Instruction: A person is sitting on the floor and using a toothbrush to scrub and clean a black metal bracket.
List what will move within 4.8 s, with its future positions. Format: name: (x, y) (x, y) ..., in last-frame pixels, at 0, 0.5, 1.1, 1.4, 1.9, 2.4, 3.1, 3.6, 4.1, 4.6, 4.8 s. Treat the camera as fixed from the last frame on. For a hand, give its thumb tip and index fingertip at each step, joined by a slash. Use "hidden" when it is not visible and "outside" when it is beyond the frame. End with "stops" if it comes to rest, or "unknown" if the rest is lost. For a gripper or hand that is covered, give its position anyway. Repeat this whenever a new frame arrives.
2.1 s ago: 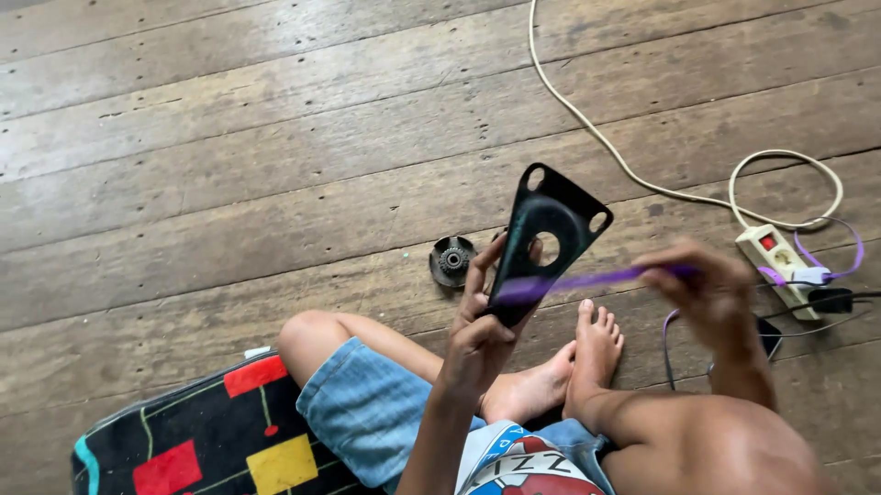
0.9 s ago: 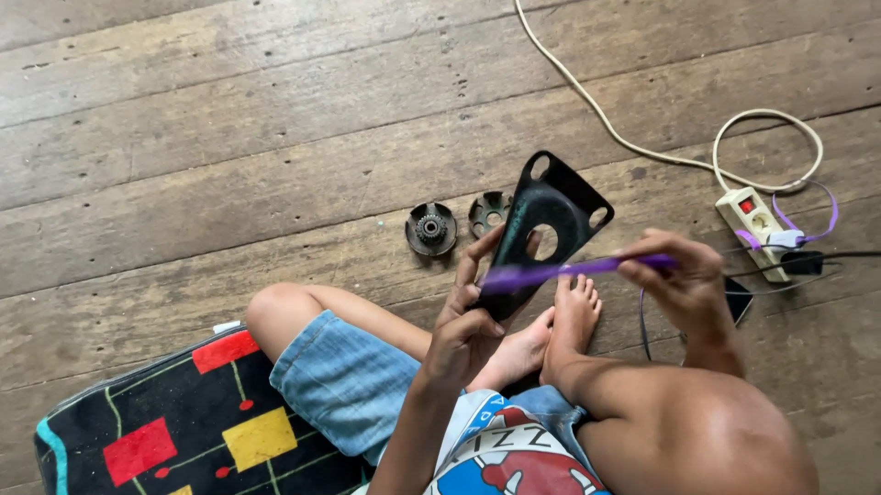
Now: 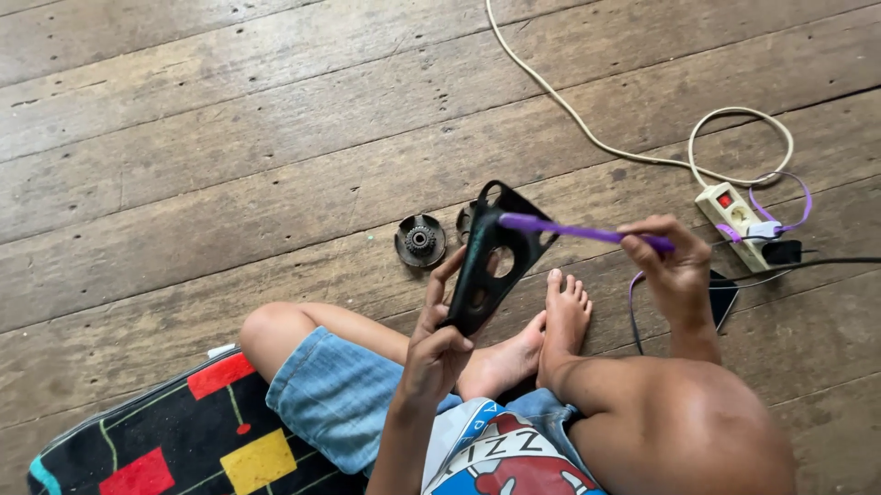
black triangular metal bracket: (498, 254) (506, 260) (513, 260) (509, 259) (513, 257) (540, 261) (544, 256) (533, 265) (539, 265) (519, 262) (503, 259)
purple toothbrush: (586, 232) (542, 292) (549, 282) (547, 278) (585, 241) (585, 279) (572, 294) (625, 248) (572, 301) (611, 241) (596, 258)
left hand: (469, 345)/(460, 249) (474, 348)/(468, 258) (476, 348)/(474, 253) (475, 347)/(472, 254) (479, 344)/(476, 252) (492, 352)/(500, 254) (492, 355)/(503, 254) (485, 358)/(498, 256) (492, 353)/(500, 255) (475, 357)/(483, 254) (466, 356)/(472, 256)
right hand: (613, 249)/(611, 243) (590, 272)/(587, 264) (595, 267)/(593, 256) (593, 265)/(588, 256) (611, 257)/(608, 250) (628, 281)/(626, 270) (632, 284)/(629, 276) (645, 278)/(644, 265) (628, 284)/(622, 275) (639, 263)/(638, 252) (633, 271)/(629, 260)

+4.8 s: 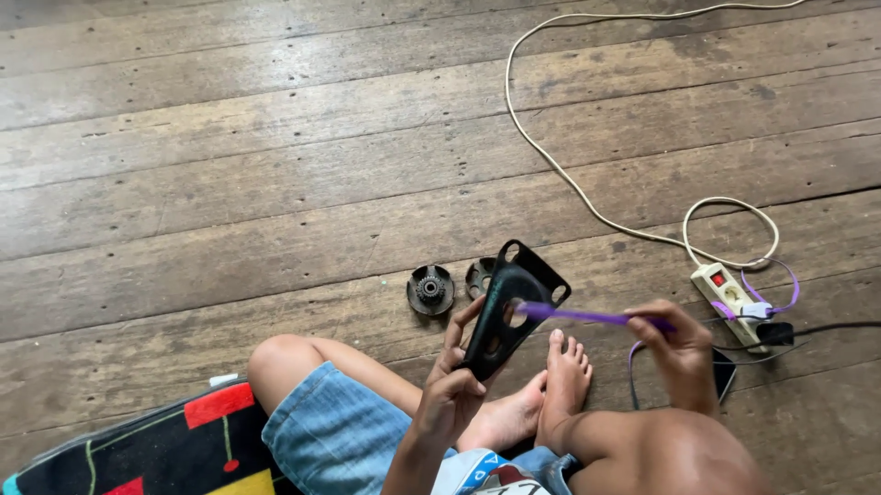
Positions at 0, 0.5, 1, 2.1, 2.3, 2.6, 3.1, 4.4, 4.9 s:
black triangular metal bracket: (512, 307) (523, 308) (537, 319) (520, 311) (521, 313) (519, 310) (510, 304) (485, 301) (508, 295)
purple toothbrush: (596, 316) (572, 343) (612, 301) (592, 302) (567, 333) (564, 335) (543, 353) (562, 355) (567, 345)
left hand: (474, 397)/(484, 303) (485, 391)/(491, 299) (490, 393)/(507, 304) (491, 394)/(489, 302) (490, 394)/(490, 304) (485, 392)/(487, 299) (478, 385)/(479, 297) (457, 383)/(451, 297) (478, 378)/(473, 290)
right hand: (630, 330)/(626, 319) (621, 335)/(615, 326) (633, 326)/(625, 316) (619, 331)/(607, 320) (610, 339)/(598, 332) (604, 343)/(597, 333) (591, 347)/(586, 339) (598, 354)/(599, 347) (611, 347)/(615, 340)

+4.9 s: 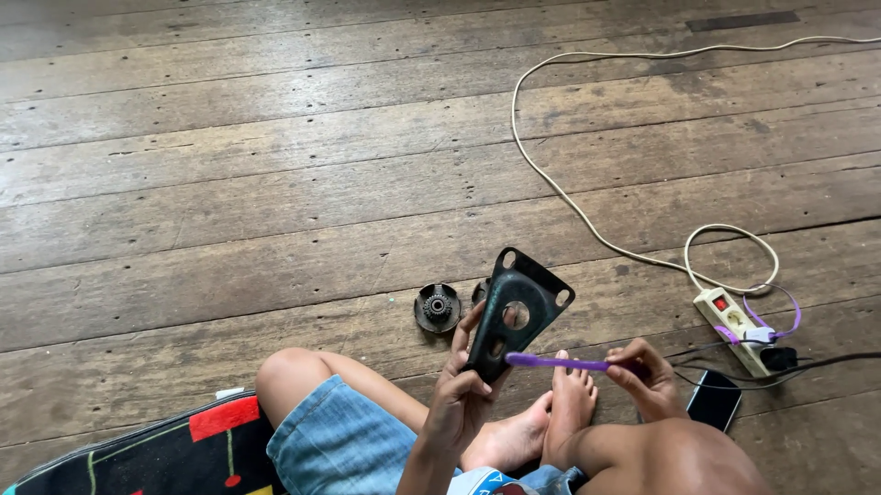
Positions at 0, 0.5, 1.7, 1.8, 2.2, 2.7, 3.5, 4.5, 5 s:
black triangular metal bracket: (515, 311) (505, 297) (494, 300) (497, 300) (500, 299) (503, 298) (636, 304) (638, 367) (626, 365)
purple toothbrush: (574, 363) (600, 311) (580, 318) (564, 341) (566, 344) (563, 343) (724, 362) (704, 431) (717, 435)
left hand: (485, 393)/(480, 305) (488, 382)/(469, 295) (483, 383)/(460, 303) (484, 383)/(461, 303) (485, 382)/(464, 300) (488, 382)/(468, 301) (580, 406)/(594, 291) (564, 473)/(583, 348) (555, 476)/(568, 346)
right hand: (618, 366)/(622, 359) (624, 345)/(628, 337) (610, 345)/(612, 342) (605, 350)/(608, 346) (606, 346)/(610, 343) (600, 348)/(604, 343) (767, 390)/(783, 384) (764, 468)/(754, 433) (774, 486)/(756, 449)

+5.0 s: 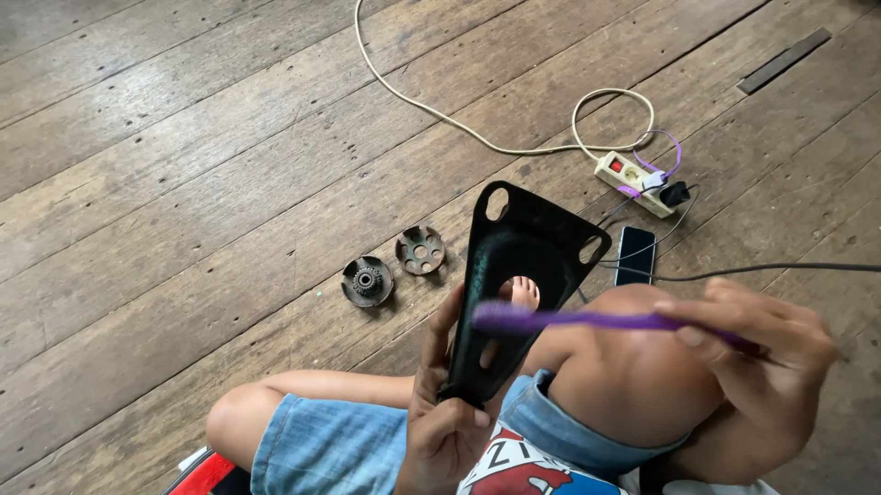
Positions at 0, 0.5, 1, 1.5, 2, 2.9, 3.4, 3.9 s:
black triangular metal bracket: (516, 286) (500, 284) (420, 288) (378, 298) (388, 314) (388, 310) (376, 312) (392, 334)
purple toothbrush: (614, 322) (567, 364) (512, 277) (460, 327) (486, 335) (470, 345) (461, 316) (523, 215)
left hand: (478, 424)/(456, 288) (456, 423)/(441, 289) (394, 422)/(375, 296) (370, 441)/(327, 312) (372, 451)/(337, 320) (367, 455)/(343, 312) (358, 448)/(332, 311) (360, 464)/(353, 330)
right hand: (669, 353)/(649, 323) (631, 366)/(617, 337) (558, 313)/(551, 289) (510, 342)/(502, 321) (534, 349)/(525, 330) (523, 345)/(509, 329) (516, 331)/(503, 310) (519, 317)/(504, 290)

